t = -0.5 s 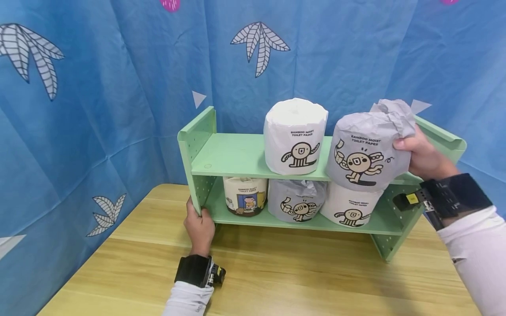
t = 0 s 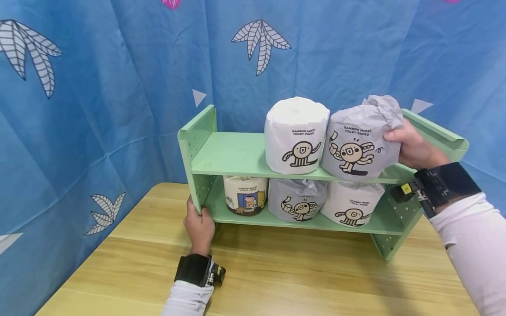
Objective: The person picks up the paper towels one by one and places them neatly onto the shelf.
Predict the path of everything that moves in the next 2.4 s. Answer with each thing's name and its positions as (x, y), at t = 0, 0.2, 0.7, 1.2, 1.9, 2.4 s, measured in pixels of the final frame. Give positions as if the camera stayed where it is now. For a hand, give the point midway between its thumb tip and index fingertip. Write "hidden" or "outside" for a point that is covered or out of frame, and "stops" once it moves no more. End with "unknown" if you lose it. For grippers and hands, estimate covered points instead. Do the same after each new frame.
right hand: (369, 127) (367, 125) (369, 116) (372, 120) (388, 126) (405, 149)

